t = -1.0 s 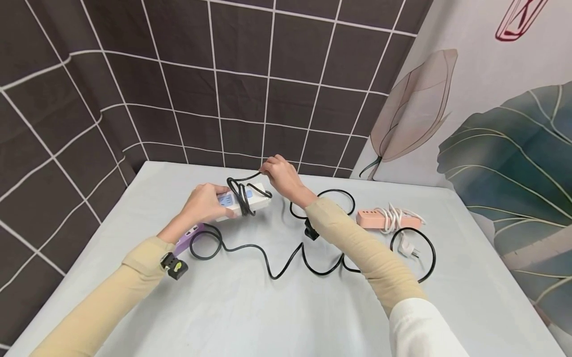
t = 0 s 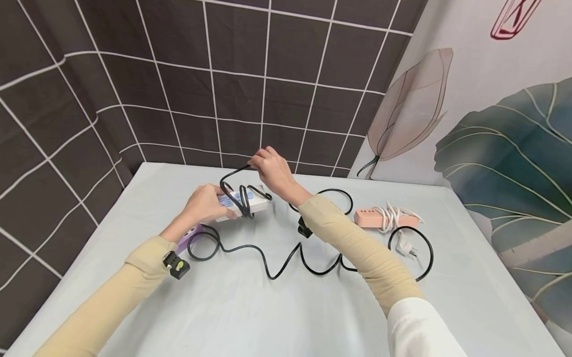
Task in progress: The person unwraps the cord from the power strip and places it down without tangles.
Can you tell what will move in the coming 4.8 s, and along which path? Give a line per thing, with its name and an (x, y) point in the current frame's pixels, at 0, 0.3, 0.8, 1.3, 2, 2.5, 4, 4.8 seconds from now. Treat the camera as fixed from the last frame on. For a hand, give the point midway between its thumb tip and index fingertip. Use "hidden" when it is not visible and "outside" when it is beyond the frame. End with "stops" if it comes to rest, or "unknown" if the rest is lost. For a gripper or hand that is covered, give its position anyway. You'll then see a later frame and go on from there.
white power strip with black cord: (243, 202) (242, 201) (237, 197) (228, 191) (220, 186) (212, 182) (215, 180) (226, 180)
left hand: (235, 207) (233, 207) (227, 204) (221, 194) (211, 191) (206, 194) (209, 186) (221, 185)
right hand: (254, 163) (254, 160) (257, 156) (261, 159) (270, 165) (281, 169) (308, 176) (293, 177)

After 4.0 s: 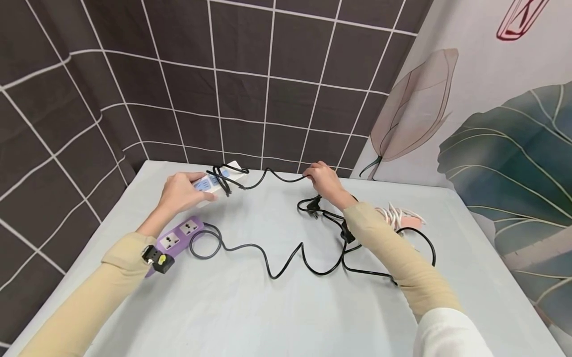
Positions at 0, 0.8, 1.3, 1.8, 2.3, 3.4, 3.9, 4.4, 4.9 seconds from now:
white power strip with black cord: (217, 178) (228, 179) (235, 182) (238, 183) (241, 186) (235, 191) (229, 187) (230, 185) (233, 193)
left hand: (212, 184) (223, 184) (229, 185) (231, 187) (235, 190) (229, 195) (225, 192) (224, 191) (227, 198)
right hand: (310, 175) (295, 176) (271, 173) (265, 178) (266, 177) (274, 164) (287, 168) (296, 172) (299, 166)

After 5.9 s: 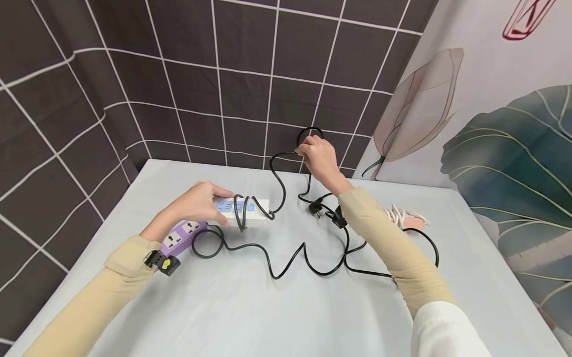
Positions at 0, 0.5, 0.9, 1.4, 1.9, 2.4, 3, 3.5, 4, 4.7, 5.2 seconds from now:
white power strip with black cord: (240, 208) (235, 210) (228, 205) (220, 198) (210, 183) (210, 177) (216, 175) (222, 175) (223, 175) (224, 178) (228, 184)
left hand: (233, 210) (227, 209) (219, 205) (211, 197) (204, 185) (204, 183) (210, 180) (216, 179) (217, 179) (217, 183) (222, 189)
right hand: (304, 149) (312, 139) (319, 134) (330, 131) (327, 147) (309, 181) (302, 206) (290, 193) (263, 184) (264, 183) (266, 175)

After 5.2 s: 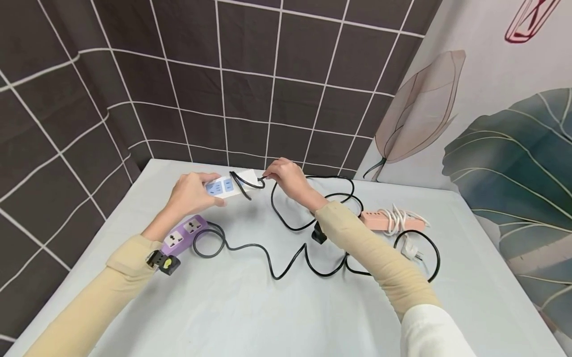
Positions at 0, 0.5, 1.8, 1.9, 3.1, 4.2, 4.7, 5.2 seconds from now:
white power strip with black cord: (231, 184) (238, 195) (210, 161) (212, 158) (238, 185) (189, 185) (175, 186) (164, 188)
left hand: (224, 189) (231, 197) (207, 170) (208, 167) (232, 191) (183, 189) (170, 192) (159, 199)
right hand: (268, 176) (272, 169) (294, 168) (292, 169) (290, 158) (291, 150) (296, 167) (290, 177)

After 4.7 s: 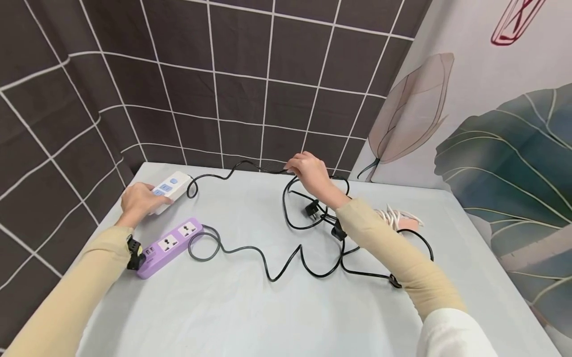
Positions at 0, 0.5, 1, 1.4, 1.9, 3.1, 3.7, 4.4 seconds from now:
white power strip with black cord: (169, 189) (158, 191) (158, 194) (157, 194) hidden (157, 197) stops
left hand: (164, 196) (152, 202) (154, 203) (152, 197) (175, 163) (312, 169) (360, 179) (380, 202)
right hand: (290, 169) (284, 178) (277, 182) (276, 179) (290, 171) (369, 185) (408, 189) (433, 205)

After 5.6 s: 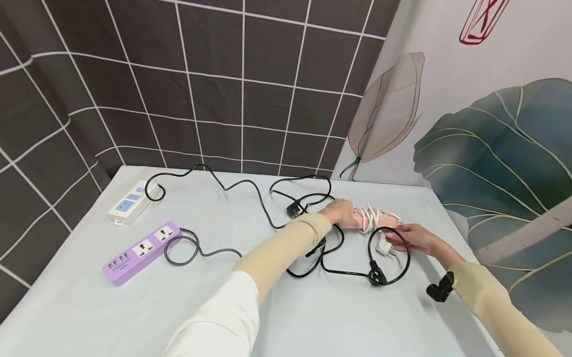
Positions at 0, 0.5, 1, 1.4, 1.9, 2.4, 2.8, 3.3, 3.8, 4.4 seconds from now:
pink power strip with white cord: (369, 219) (370, 220) (370, 221) (371, 221) (371, 213) (371, 205) (368, 203) (361, 206) (358, 203) (354, 197)
left hand: (358, 222) (356, 222) (358, 223) (358, 223) (360, 216) (362, 209) (356, 205) (347, 208) (345, 207) (344, 202)
right hand: (394, 233) (388, 241) (388, 241) (387, 241) (391, 233) (392, 220) (398, 211) (399, 203) (404, 199) (406, 210)

